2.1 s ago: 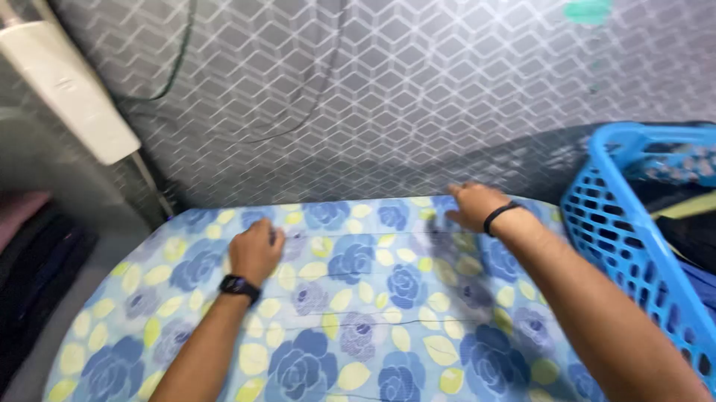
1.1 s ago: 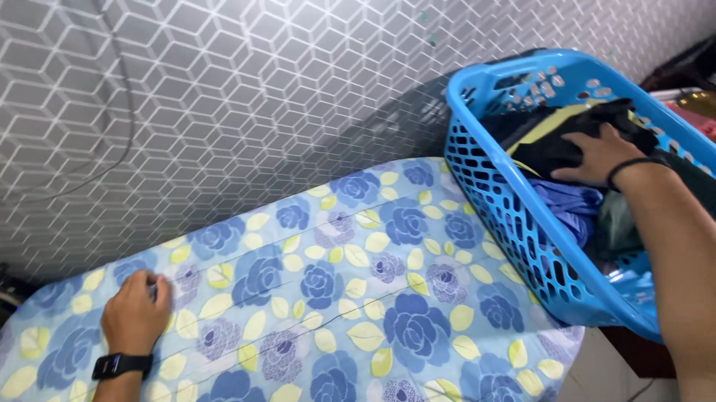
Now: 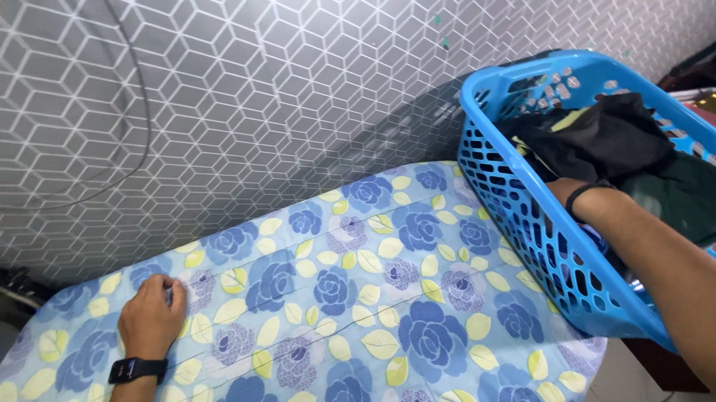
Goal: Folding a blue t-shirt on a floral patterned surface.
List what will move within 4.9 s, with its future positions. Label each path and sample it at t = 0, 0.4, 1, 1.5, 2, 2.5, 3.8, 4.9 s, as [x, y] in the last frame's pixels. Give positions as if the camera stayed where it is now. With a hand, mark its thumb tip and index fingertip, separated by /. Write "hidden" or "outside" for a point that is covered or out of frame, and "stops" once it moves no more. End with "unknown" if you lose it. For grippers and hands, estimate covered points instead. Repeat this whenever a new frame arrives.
blue t-shirt: [593, 234] [576, 212] [217, 135] [212, 232] [210, 270] [224, 286] [144, 299] [240, 317]
left hand: [179, 285]/[171, 287] [174, 295]/[163, 299] [276, 266]/[265, 250] [201, 272]/[207, 250] [131, 266]/[117, 263] [206, 260]/[219, 220] outside [287, 316]/[249, 293]
right hand: [539, 216]/[536, 208] [533, 164]/[539, 159] [293, 107]/[274, 92] [294, 169]/[289, 167] [297, 177]/[298, 173] [230, 289]/[222, 244] [323, 179]/[310, 167] [264, 286]/[246, 273]

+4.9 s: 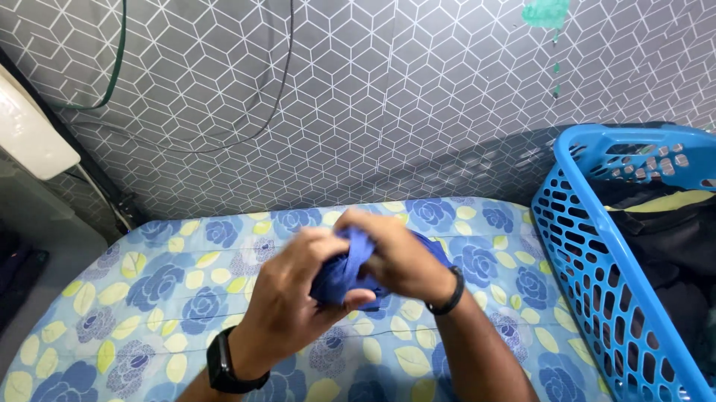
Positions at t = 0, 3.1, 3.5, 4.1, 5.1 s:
blue t-shirt: [349, 268] [348, 294] [341, 318] [348, 316] [338, 306]
left hand: [370, 287]/[345, 255] outside/[166, 384] outside/[117, 399] [218, 236]/[197, 242] [302, 221]/[294, 210]

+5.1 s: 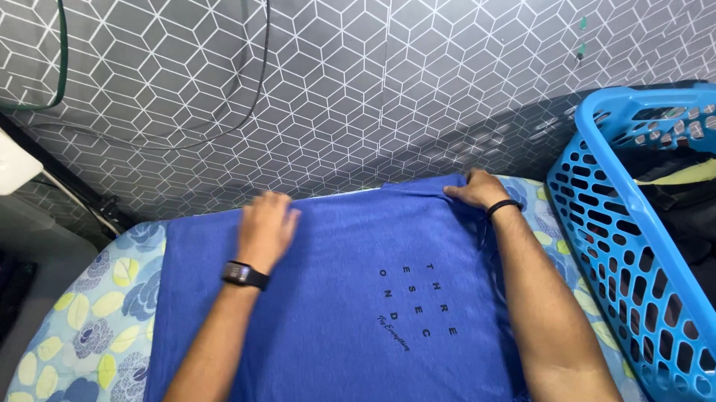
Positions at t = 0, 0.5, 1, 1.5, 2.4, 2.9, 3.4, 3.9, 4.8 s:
left hand: [295, 213]/[285, 202] [336, 229]/[328, 208] [336, 228]/[329, 206] [336, 228]/[329, 207] [273, 212]/[274, 200] [177, 228]/[165, 224] [228, 221]/[197, 209] [342, 246]/[336, 216] [341, 247]/[336, 216]
right hand: [445, 191]/[466, 179] [461, 179]/[464, 161] [434, 206]/[442, 191] [457, 152]/[458, 159] [460, 170]/[472, 175] [453, 185]/[458, 178] [457, 178]/[459, 163] [363, 243]/[354, 214] [470, 211]/[487, 202]

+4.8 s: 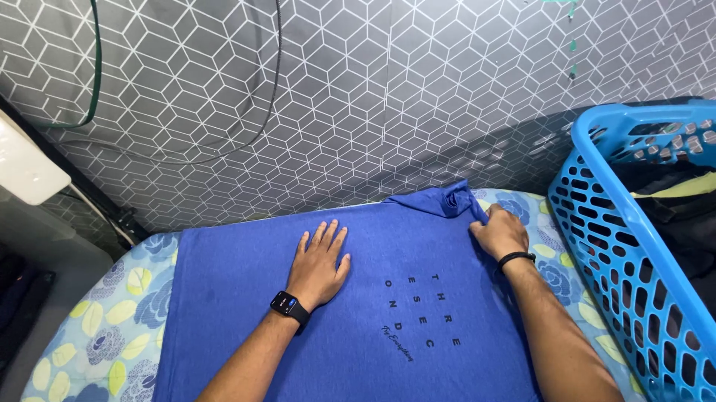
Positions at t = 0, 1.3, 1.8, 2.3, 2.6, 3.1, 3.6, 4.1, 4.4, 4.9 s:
blue t-shirt: [347, 304] [342, 311] [343, 302] [345, 309] [346, 312] [351, 312] [349, 333] [348, 342] [354, 342] [367, 334]
left hand: [347, 257]/[343, 228] [215, 258]/[200, 234] [280, 262]/[273, 235] [278, 267]/[274, 240] [272, 261]/[271, 238] [229, 248]/[226, 230] [162, 325]/[175, 309] outside/[127, 369] [178, 383]/[175, 331] [337, 299]/[344, 280]
right hand: [472, 224]/[489, 216] [435, 222]/[445, 198] [378, 254]/[373, 230] [451, 215]/[459, 199] [460, 200]/[468, 175] [492, 178]/[490, 178] [535, 226]/[525, 227] [543, 273]/[536, 273] [522, 307]/[524, 309] [502, 280]/[521, 274]

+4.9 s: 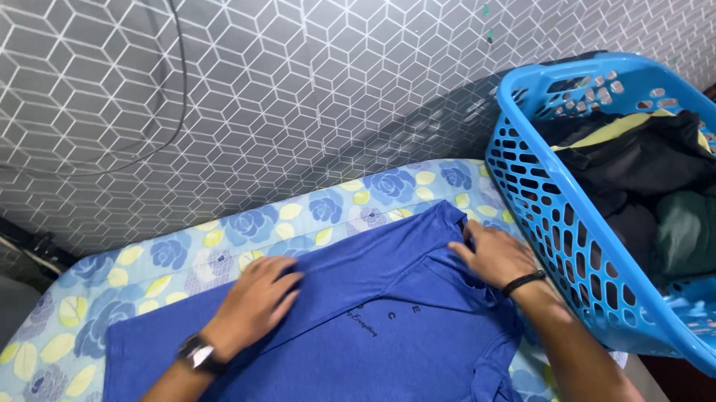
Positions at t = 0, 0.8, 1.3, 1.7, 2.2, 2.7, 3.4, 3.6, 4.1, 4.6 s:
left hand: [295, 296]/[299, 275] [400, 251]/[401, 230] [400, 254]/[401, 231] [401, 260]/[402, 231] [400, 260]/[402, 232] [400, 265]/[403, 231] [382, 266]/[382, 231] [327, 278]/[329, 242] [169, 312]/[154, 282] [157, 315]/[143, 288]
right hand: [452, 247]/[469, 238] [461, 298]/[464, 286] [460, 300]/[465, 298] [450, 224]/[452, 222] [457, 200]/[461, 200] [443, 204]/[456, 203] [397, 255]/[394, 218] stops

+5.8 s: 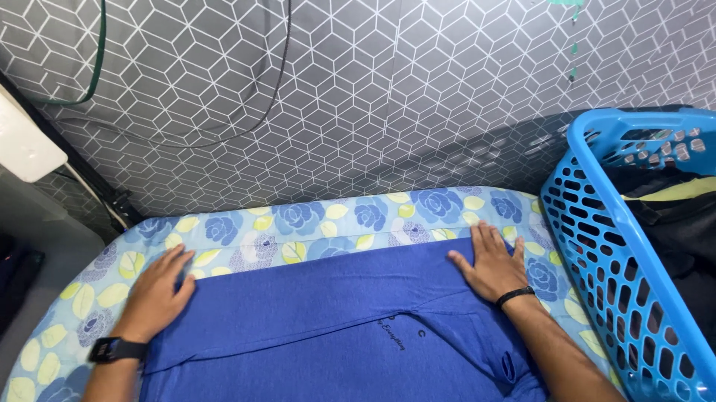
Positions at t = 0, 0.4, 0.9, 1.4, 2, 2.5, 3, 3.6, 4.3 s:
blue t-shirt: [347, 326] [352, 328] [346, 320] [337, 289] [329, 289] [331, 291] [332, 293] [334, 293] [322, 287]
left hand: [191, 278]/[187, 254] [188, 293]/[174, 286] [164, 258]/[154, 251] [180, 203]/[167, 204] [326, 207]/[328, 203] [362, 231]/[357, 199] [248, 239]/[234, 211] [199, 247]/[184, 220] [428, 267]/[430, 235]
right hand: [449, 259]/[470, 228] [488, 249]/[501, 239] [499, 219]/[502, 207] [472, 184]/[480, 174] [394, 203]/[386, 198] [368, 237]/[367, 200] [364, 239]/[369, 200] [380, 239]/[380, 214] [431, 278]/[439, 237]

